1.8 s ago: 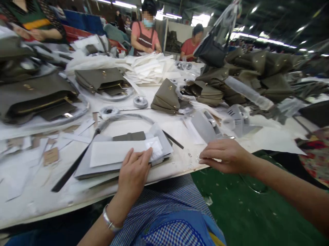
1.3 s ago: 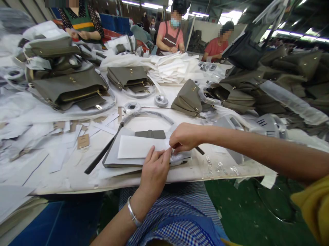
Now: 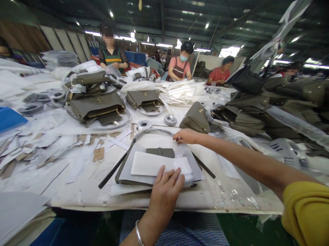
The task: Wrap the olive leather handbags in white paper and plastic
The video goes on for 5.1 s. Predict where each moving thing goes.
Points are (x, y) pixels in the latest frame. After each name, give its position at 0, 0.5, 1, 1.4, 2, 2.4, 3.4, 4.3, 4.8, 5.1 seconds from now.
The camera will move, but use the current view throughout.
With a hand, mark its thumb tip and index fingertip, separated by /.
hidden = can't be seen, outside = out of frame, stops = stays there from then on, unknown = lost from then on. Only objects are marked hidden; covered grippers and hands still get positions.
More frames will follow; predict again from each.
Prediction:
olive handbag with white wrapping: (157, 164) (157, 164) (157, 164) (158, 166) (167, 158) (158, 153) (157, 152) (155, 140) (170, 167) (173, 169)
translucent white wrapping strip: hidden hidden hidden hidden hidden hidden (202, 209) (171, 206) (171, 206) (157, 153)
left hand: (182, 183)/(184, 177) (181, 185)/(184, 178) (178, 184)/(185, 177) (178, 187)/(185, 177) (150, 179)/(159, 168) (154, 181)/(154, 164) (148, 177)/(148, 163) (144, 169)/(143, 157) (163, 191)/(172, 183) (164, 196)/(173, 186)
right hand: (176, 145)/(174, 144) (179, 170)/(170, 145) (175, 154)/(170, 149) (182, 187)/(176, 168) (191, 183)/(188, 173) (183, 185)/(182, 172) (206, 202)/(199, 200) (155, 177)/(151, 168) (165, 143)/(163, 139) (149, 140)/(155, 142)

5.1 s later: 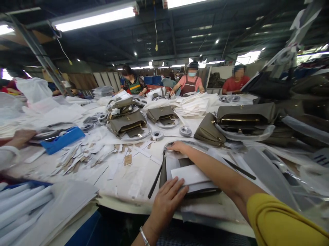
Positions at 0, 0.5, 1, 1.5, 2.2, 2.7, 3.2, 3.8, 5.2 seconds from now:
olive handbag with white wrapping: (189, 176) (190, 175) (191, 174) (197, 171) stops
translucent white wrapping strip: (173, 161) (173, 160) (172, 161) (178, 176) (180, 192) (175, 172) (184, 211) (188, 219) (194, 219)
left hand: (180, 196)/(188, 189) (181, 195)/(188, 188) (182, 196)/(188, 187) (179, 197)/(183, 188) (183, 199)/(183, 183) (181, 196)/(186, 183) (182, 196)/(186, 181) (187, 197)/(191, 181) (183, 195)/(189, 177)
right hand: (166, 149)/(172, 151) (168, 154)/(169, 153) (171, 152)/(169, 145) (183, 180)/(178, 181) (189, 200)/(182, 200) (176, 165)/(171, 164) (202, 224)/(189, 215) (195, 224)/(188, 222) (188, 187)/(189, 183)

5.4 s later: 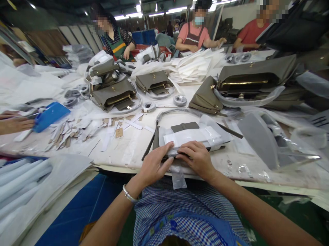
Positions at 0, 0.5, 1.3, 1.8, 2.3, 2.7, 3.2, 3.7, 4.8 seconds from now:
translucent white wrapping strip: (179, 180) (179, 180) (179, 183) (174, 154) (174, 151) (174, 148) stops
left hand: (172, 160)/(174, 144) (173, 159)/(177, 152) (173, 159)/(178, 152) (171, 158)/(174, 156) (169, 158)/(171, 156) (169, 157)/(174, 148) stops
right hand: (177, 156)/(178, 152) (191, 169)/(181, 164) (188, 183)/(175, 183) (176, 145)/(173, 148) (173, 143)/(173, 144) (171, 141)/(174, 141) (256, 132)/(254, 126) (281, 127)/(282, 137) outside

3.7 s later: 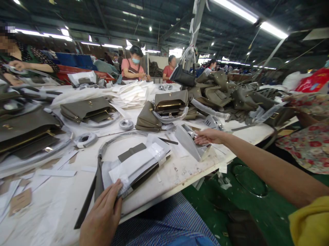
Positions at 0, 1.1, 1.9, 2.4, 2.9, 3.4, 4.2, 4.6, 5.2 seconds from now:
translucent white wrapping strip: (120, 181) (120, 181) (121, 184) (119, 186) (117, 190) (123, 186) (120, 182) stops
left hand: (121, 198)/(121, 183) (121, 198)/(122, 180) (117, 198)/(121, 186) (117, 197)/(121, 185) (123, 196)/(120, 186) (126, 193)/(120, 187) stops
right hand: (192, 133)/(195, 138) (219, 154)/(219, 156) (154, 184)/(158, 180) (122, 182)/(125, 175) (122, 181)/(122, 177) (119, 183)/(120, 176) (115, 169)/(116, 162) (111, 163)/(108, 157) (112, 172)/(109, 163)

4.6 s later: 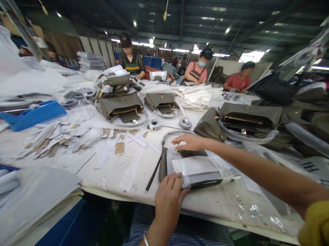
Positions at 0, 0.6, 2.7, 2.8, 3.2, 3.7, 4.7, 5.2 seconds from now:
olive handbag with white wrapping: (193, 167) (189, 168) hidden (214, 160) (218, 192) (203, 190) (224, 200) (199, 168)
coiled strap wrapped in plastic: (185, 124) (185, 124) (187, 111) (205, 103) (224, 152) (211, 130) (208, 137) (190, 115)
right hand: (176, 153)/(172, 146) (174, 161)/(170, 151) (191, 117)/(191, 114) (205, 108)/(206, 107) (264, 144)/(242, 144) (229, 127)/(228, 132) (241, 145)/(227, 151) outside

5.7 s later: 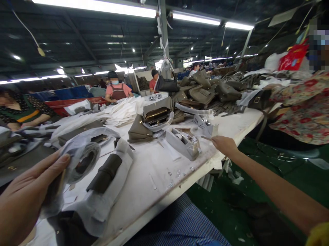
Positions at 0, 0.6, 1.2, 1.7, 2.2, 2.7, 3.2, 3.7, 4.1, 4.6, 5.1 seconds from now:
olive handbag with white wrapping: (95, 191) (95, 189) (81, 204) (79, 214) (75, 216) (69, 219) (69, 220) (76, 219) (91, 208) (76, 218) (95, 202)
coiled strap wrapped in plastic: (82, 161) (95, 155) (85, 152) (91, 152) (89, 153) (84, 157) (85, 152) (88, 151) (89, 148) (89, 149) (92, 147)
piece of tan tape: (207, 139) (148, 151) (98, 165) (91, 172) (74, 182) (53, 159) hidden hidden hidden hidden hidden
left hand: (70, 153)/(73, 146) (79, 154)/(84, 147) (76, 157)/(84, 146) (78, 163)/(85, 148) (66, 165)/(81, 149) (68, 165)/(76, 162) (70, 166)/(76, 154) (70, 170)/(79, 159) (84, 176)/(78, 155) (68, 172)/(77, 158) (84, 176)/(79, 156)
right hand: (214, 141)/(213, 142) (155, 155)/(154, 157) (105, 169)/(105, 170) (82, 164)/(86, 165) (73, 165)/(74, 163) (74, 165)/(76, 165) (76, 167)/(79, 163) (70, 167)/(82, 166) (73, 166)/(81, 164) stops

